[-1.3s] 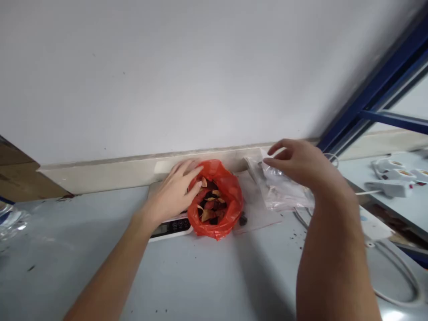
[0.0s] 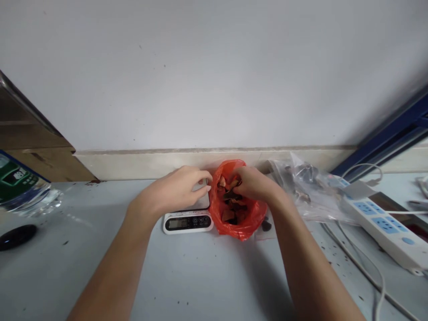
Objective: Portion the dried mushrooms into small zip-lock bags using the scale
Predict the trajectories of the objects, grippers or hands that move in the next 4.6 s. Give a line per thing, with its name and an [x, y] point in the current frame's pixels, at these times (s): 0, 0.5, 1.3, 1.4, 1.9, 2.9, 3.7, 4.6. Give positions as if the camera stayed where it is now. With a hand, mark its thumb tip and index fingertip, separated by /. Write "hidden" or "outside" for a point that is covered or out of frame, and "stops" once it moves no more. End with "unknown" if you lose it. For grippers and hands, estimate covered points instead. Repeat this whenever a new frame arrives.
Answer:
small zip-lock bag for dark mushroom slices: [304, 189] [304, 189] [302, 181] [294, 178] [197, 177] [199, 189] stops
left hand: [206, 187]/[211, 190] [208, 191]/[211, 197] [231, 185]/[234, 180] [231, 175]/[233, 150] [183, 138]/[170, 148] [209, 191]/[207, 202] [208, 193]/[208, 205] [205, 196]/[205, 210]
right hand: [239, 188]/[228, 187] [237, 187]/[229, 187] [297, 153]/[306, 149] [279, 155]/[295, 152] [212, 177]/[217, 179] [196, 194]/[214, 196] [199, 194]/[214, 196] [213, 194]/[220, 204]

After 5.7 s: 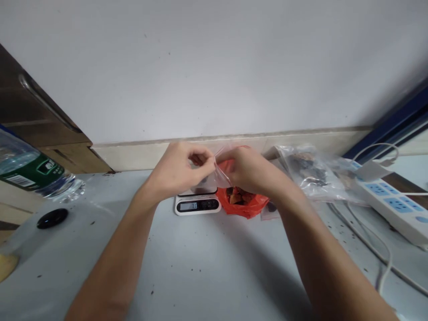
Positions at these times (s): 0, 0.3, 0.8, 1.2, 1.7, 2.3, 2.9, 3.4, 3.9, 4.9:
small zip-lock bag for dark mushroom slices: [213, 169] [220, 144] [228, 155] [235, 138] [162, 155] [147, 196] [150, 198] stops
small zip-lock bag for mushroom caps: hidden hidden hidden hidden [304, 172] [304, 172] [304, 172] [308, 157] [228, 151] [215, 172]
left hand: [210, 159]/[213, 169] [197, 140]/[193, 126] [225, 137]/[221, 138] [219, 120]/[213, 122] [134, 137]/[134, 141] [158, 188]/[164, 182] [224, 163]/[235, 164] [244, 153]/[251, 143] [213, 131]/[197, 133] [221, 169]/[225, 175]
right hand: [229, 172]/[216, 174] [223, 163]/[220, 125] [259, 159]/[265, 167] [249, 159]/[249, 159] [180, 151]/[186, 152] [155, 221]/[151, 223] [287, 153]/[297, 150] [306, 134]/[316, 131] [262, 126]/[254, 145] [225, 167]/[231, 169]

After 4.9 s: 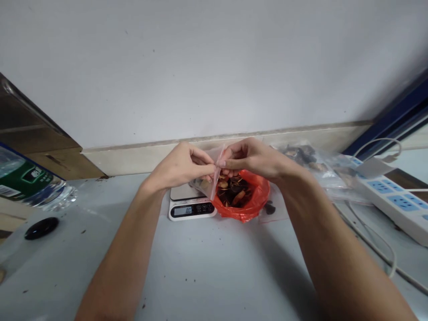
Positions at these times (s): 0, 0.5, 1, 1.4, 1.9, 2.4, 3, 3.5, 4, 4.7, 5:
small zip-lock bag for mushroom caps: [209, 175] [218, 157] [232, 153] [242, 156] [258, 137] [232, 141] [148, 154] [141, 202] [152, 200] [148, 205] [148, 205]
zip-lock bag for pale and dark mushroom pieces: hidden hidden hidden hidden hidden hidden hidden hidden hidden [300, 179] [293, 172]
left hand: [213, 172]/[217, 178] [199, 131]/[201, 132] [213, 136]/[201, 122] [241, 144]/[241, 141] [233, 149]/[224, 130] [224, 131]/[218, 114] [126, 142]/[127, 146] [148, 190]/[155, 187] [165, 190]/[166, 171] [236, 171]/[242, 177] [233, 153]/[239, 149]
right hand: [215, 171]/[223, 173] [230, 138]/[239, 139] [265, 163]/[263, 151] [253, 162]/[258, 161] [259, 155]/[265, 157] [243, 151]/[252, 157] [170, 153]/[172, 153] [151, 218]/[150, 223] [171, 218]/[166, 222] [275, 182]/[285, 180] [289, 150]/[286, 156]

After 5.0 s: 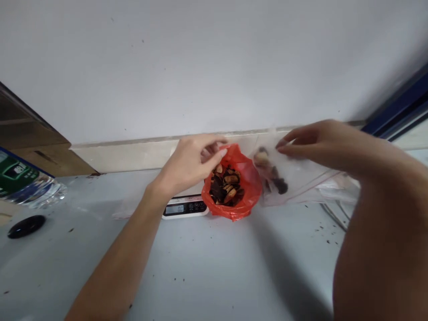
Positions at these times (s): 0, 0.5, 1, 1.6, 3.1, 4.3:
zip-lock bag for pale and dark mushroom pieces: [284, 171] [202, 178] [177, 164] [170, 179] [208, 136] [107, 176]
left hand: [225, 151]/[231, 147] [201, 133]/[200, 117] [164, 133]/[160, 116] [189, 175]/[189, 184] [209, 137]/[204, 123] [107, 161]/[104, 172]
right hand: [281, 149]/[278, 154] [215, 153]/[237, 165] [206, 169]/[220, 171] [181, 173]/[202, 174] [244, 168]/[259, 170] [132, 168]/[128, 170]

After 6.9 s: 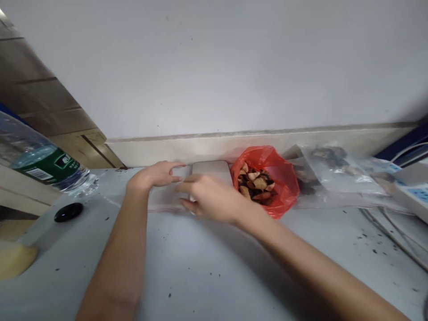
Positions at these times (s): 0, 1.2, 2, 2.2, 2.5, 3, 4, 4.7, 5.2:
zip-lock bag for pale and dark mushroom pieces: [169, 192] [189, 198] stops
zip-lock bag for brown mushroom pieces: [338, 169] hidden [266, 162] [257, 158] [252, 148] [258, 148] [238, 159] [236, 164] [244, 156]
left hand: [182, 178]/[184, 165] [266, 172]/[265, 178] [250, 139]/[244, 142] [238, 131]/[234, 134] [227, 128]/[227, 119] [226, 135]/[233, 131] [251, 173]/[249, 179] [236, 174]/[242, 188] [224, 156]/[226, 168]

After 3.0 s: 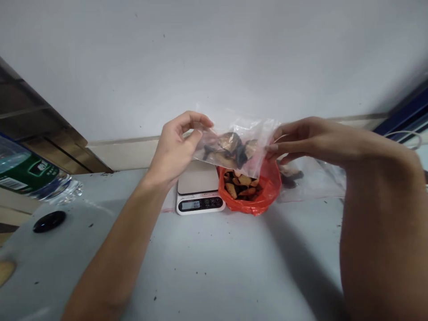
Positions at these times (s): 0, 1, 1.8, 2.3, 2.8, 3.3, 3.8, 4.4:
zip-lock bag for brown mushroom pieces: [234, 145] [215, 158] [213, 162] [222, 154] [226, 152] [244, 145] [264, 143] [259, 125]
left hand: [203, 133]/[208, 130] [229, 170]/[228, 177] [215, 172]/[220, 186] [203, 155]/[205, 167] [206, 128]/[211, 129] [233, 130]/[232, 129] [261, 123]/[265, 119] [237, 110]/[230, 110]
right hand: [263, 156]/[267, 159] [219, 169]/[236, 164] [214, 175]/[227, 170] [242, 148]/[249, 142] [234, 173]/[218, 137] [287, 166]/[297, 178] [276, 163]/[267, 150] [266, 153]/[269, 158]

